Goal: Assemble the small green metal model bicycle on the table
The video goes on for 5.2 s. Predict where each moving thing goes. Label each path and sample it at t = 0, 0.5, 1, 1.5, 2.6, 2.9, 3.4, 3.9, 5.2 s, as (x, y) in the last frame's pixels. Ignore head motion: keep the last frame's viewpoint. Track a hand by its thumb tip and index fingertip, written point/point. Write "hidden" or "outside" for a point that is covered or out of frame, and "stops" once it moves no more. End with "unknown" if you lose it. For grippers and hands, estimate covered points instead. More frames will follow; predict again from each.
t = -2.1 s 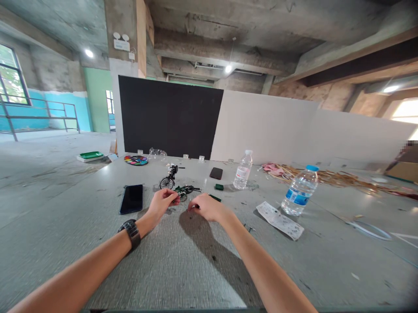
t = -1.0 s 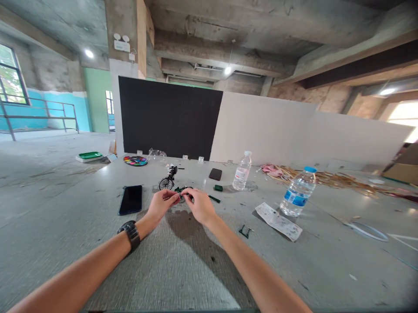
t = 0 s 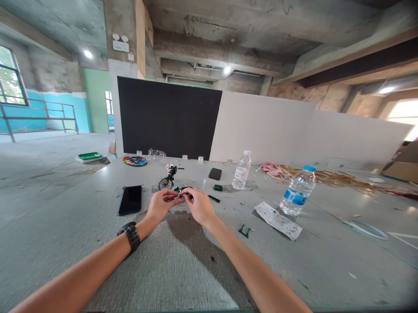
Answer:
left hand: (182, 200)/(178, 196) (182, 200)/(177, 196) (182, 200)/(176, 195) (182, 200)/(176, 195) (180, 197)/(174, 194) (181, 200)/(173, 197) (179, 198)/(172, 195) (182, 199)/(171, 199) (178, 193)/(169, 195)

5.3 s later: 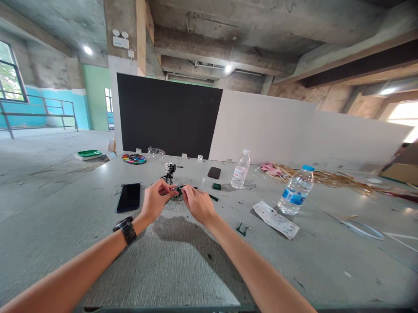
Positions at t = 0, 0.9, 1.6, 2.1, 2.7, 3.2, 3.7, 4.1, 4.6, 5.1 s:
green metal model bicycle: (178, 192) (175, 192) (176, 193) (177, 198) (183, 198) stops
left hand: (177, 191)/(167, 193) (170, 182)/(164, 183) (169, 194)/(159, 195) (172, 202)/(167, 192) (178, 191)/(178, 191) (180, 192)/(181, 193) stops
right hand: (185, 193)/(183, 195) (197, 198)/(196, 197) (185, 195)/(183, 195) (183, 195)/(183, 194) (189, 183)/(189, 179) (184, 187)/(179, 184) (184, 186)/(181, 183) (184, 188)/(177, 182) (183, 188)/(180, 184) (184, 189)/(181, 186)

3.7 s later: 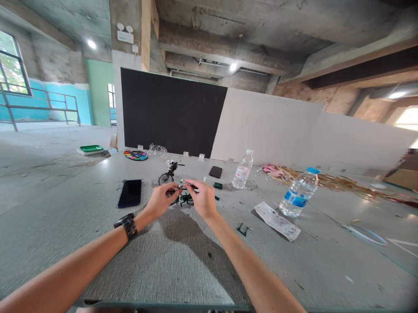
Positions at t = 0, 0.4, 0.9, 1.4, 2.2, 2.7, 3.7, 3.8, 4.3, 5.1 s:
right hand: (186, 184)/(183, 180) (186, 186)/(179, 179) (185, 186)/(182, 182) (186, 187)/(183, 184) (184, 188)/(179, 183) (194, 185)/(189, 179) (193, 186)/(188, 180) (193, 186)/(187, 181) (190, 187)/(187, 181) (190, 185)/(191, 178)

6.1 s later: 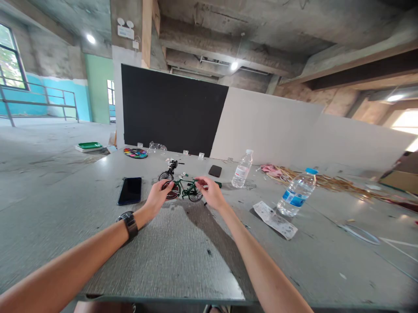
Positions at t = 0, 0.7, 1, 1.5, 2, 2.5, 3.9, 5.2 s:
green metal model bicycle: (184, 190) (183, 189) (182, 190) (181, 191) (180, 192) (181, 191) (185, 190) (182, 181)
left hand: (176, 182)/(175, 185) (174, 186)/(174, 181) (175, 183)/(175, 180) (175, 182)/(174, 182) (175, 189)/(174, 185) (174, 187)/(173, 183) (175, 186)/(175, 188) (176, 184)/(168, 168)
right hand: (196, 182)/(195, 179) (196, 183)/(194, 181) (192, 185)/(191, 184) (192, 186)/(190, 184) (192, 192)/(192, 184) (192, 192)/(193, 186) (192, 199)/(192, 187) (196, 178)/(196, 178)

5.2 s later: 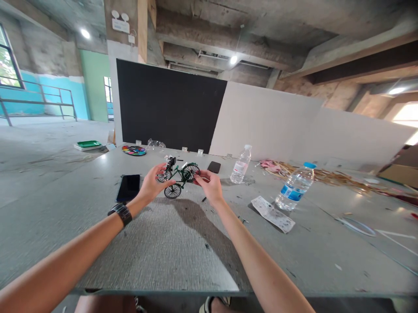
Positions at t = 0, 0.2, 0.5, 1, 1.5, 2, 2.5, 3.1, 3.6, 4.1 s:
green metal model bicycle: (181, 177) (182, 178) (179, 183) (176, 185) (176, 184) (175, 185) (175, 185) (177, 184) (177, 186) (179, 190)
small black-handled screwdriver: (204, 199) (204, 199) (204, 199) (204, 199) (202, 193) hidden hidden (200, 166) (208, 173) hidden
dark green U-shaped model kickstand: hidden (239, 222) (239, 222) (239, 222) (239, 222) (239, 222) (220, 203) (190, 173) (190, 181) (197, 195)
left hand: (174, 180)/(166, 164) (174, 175)/(172, 162) (175, 176)/(175, 170) (176, 179)/(174, 176) (175, 178)/(174, 175) (175, 177)/(174, 173) (177, 179)/(176, 177) (178, 179)/(177, 176) (181, 187)/(183, 180) (183, 196)/(180, 194)
right hand: (194, 174)/(195, 174) (193, 173)/(194, 173) (185, 177)/(184, 175) (208, 178)/(211, 182) (208, 197)/(203, 193) (224, 176)/(226, 185) (231, 214)/(234, 212) (190, 174)/(202, 174) (194, 177)/(210, 179) (195, 191)/(205, 191)

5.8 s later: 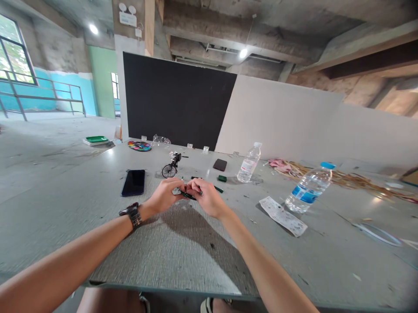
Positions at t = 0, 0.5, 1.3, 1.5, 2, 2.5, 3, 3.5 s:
left hand: (185, 193)/(183, 194) (187, 195)/(186, 193) (187, 192)/(187, 193) (187, 193)/(187, 192) (188, 194)/(187, 195) (186, 195)/(189, 198) (186, 190)/(189, 187) (188, 192)/(191, 187)
right hand: (189, 190)/(200, 191) (192, 191)/(203, 191) (193, 189)/(203, 191) (194, 189)/(203, 191) (194, 191)/(204, 193) (193, 192)/(204, 193) (197, 184)/(210, 186) (196, 186)/(208, 189)

